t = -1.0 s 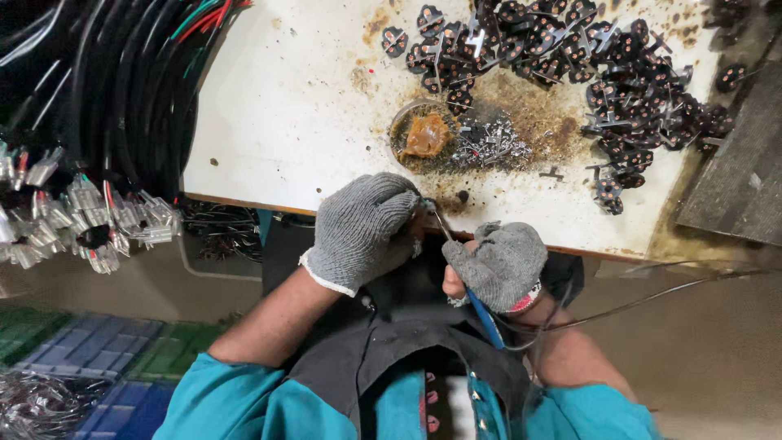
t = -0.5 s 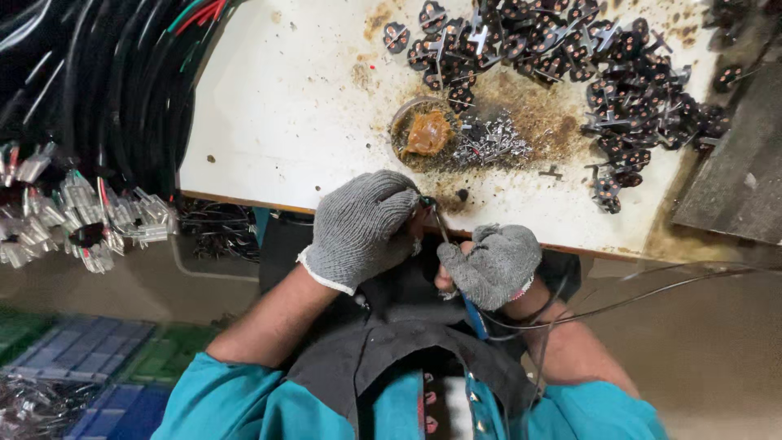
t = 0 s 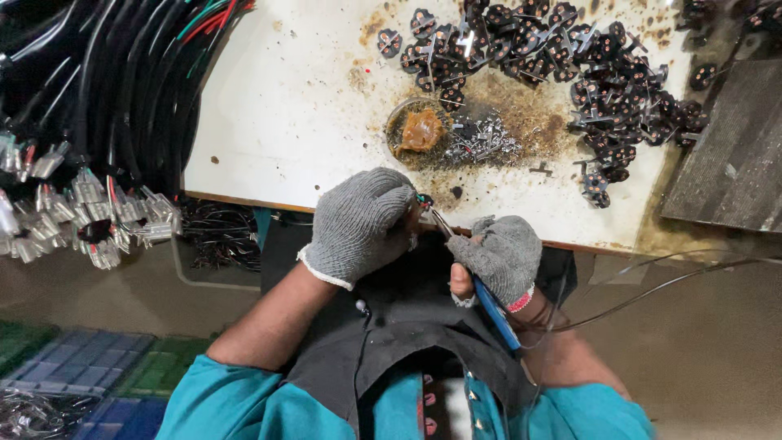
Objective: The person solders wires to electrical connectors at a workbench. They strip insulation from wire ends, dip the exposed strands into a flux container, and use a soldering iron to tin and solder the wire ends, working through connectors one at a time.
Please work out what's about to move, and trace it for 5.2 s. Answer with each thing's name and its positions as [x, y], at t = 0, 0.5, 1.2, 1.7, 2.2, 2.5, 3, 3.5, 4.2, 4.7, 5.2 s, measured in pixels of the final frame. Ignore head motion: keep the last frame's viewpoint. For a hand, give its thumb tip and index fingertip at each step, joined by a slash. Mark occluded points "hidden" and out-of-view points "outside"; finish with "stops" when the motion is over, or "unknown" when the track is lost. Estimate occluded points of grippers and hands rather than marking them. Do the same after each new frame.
blue-handled soldering iron: [477, 284] [461, 281] [475, 285] [637, 255] [538, 236] [524, 244] [488, 199] [474, 234] [509, 245] [472, 236] [484, 226]
black cable with round connector: [415, 205] [415, 205] [415, 207] [415, 208] [415, 208] [415, 209] [419, 208] [417, 206] [416, 204] [376, 215] hidden
round black connector: [599, 199] [599, 199] [599, 199] [599, 199] [483, 218] [478, 220] [451, 183] [448, 202] stops
left hand: [414, 214]/[408, 204] [414, 217]/[411, 203] [416, 209]/[408, 205] [415, 209]/[408, 206] [422, 208]/[408, 207] [420, 207]/[409, 207] [418, 208]/[412, 203] [414, 207]/[409, 204] [416, 206]/[410, 203] [371, 227]/[374, 195] unknown
right hand: [457, 254]/[449, 245] [447, 268]/[437, 255] [445, 260]/[449, 245] [595, 217]/[622, 210] [503, 207]/[536, 198] [487, 230]/[485, 213] [455, 188]/[462, 173] [454, 224]/[441, 220] [464, 216]/[478, 205] [446, 216]/[431, 203] [477, 211]/[469, 195]

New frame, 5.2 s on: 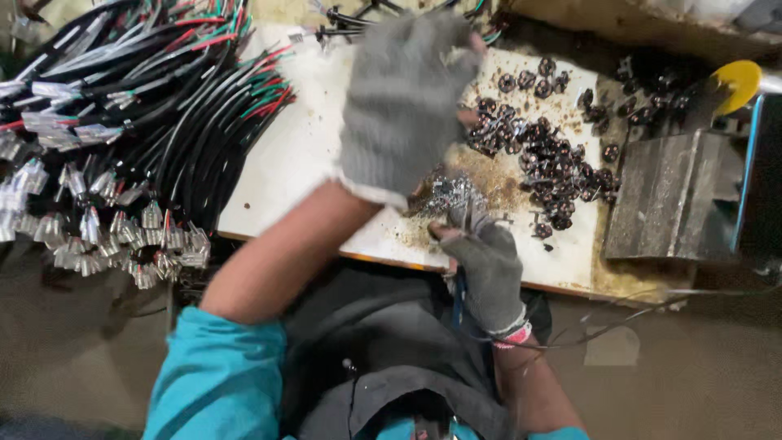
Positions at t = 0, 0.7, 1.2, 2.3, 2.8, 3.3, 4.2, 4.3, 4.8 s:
blue-handled soldering iron: [462, 263] [472, 252] [476, 267] [479, 291] stops
black cable with red and green wires: hidden [236, 154] [281, 229] [399, 273] [396, 290] [391, 288] [398, 286] [402, 285] [391, 286]
right hand: [456, 251]/[448, 237] [426, 247]/[449, 234] [427, 254]/[454, 242] [425, 282]/[441, 279] [426, 294]/[434, 287] [429, 293]/[435, 286] [427, 295]/[444, 284] [426, 297]/[442, 284] [425, 291]/[436, 282]

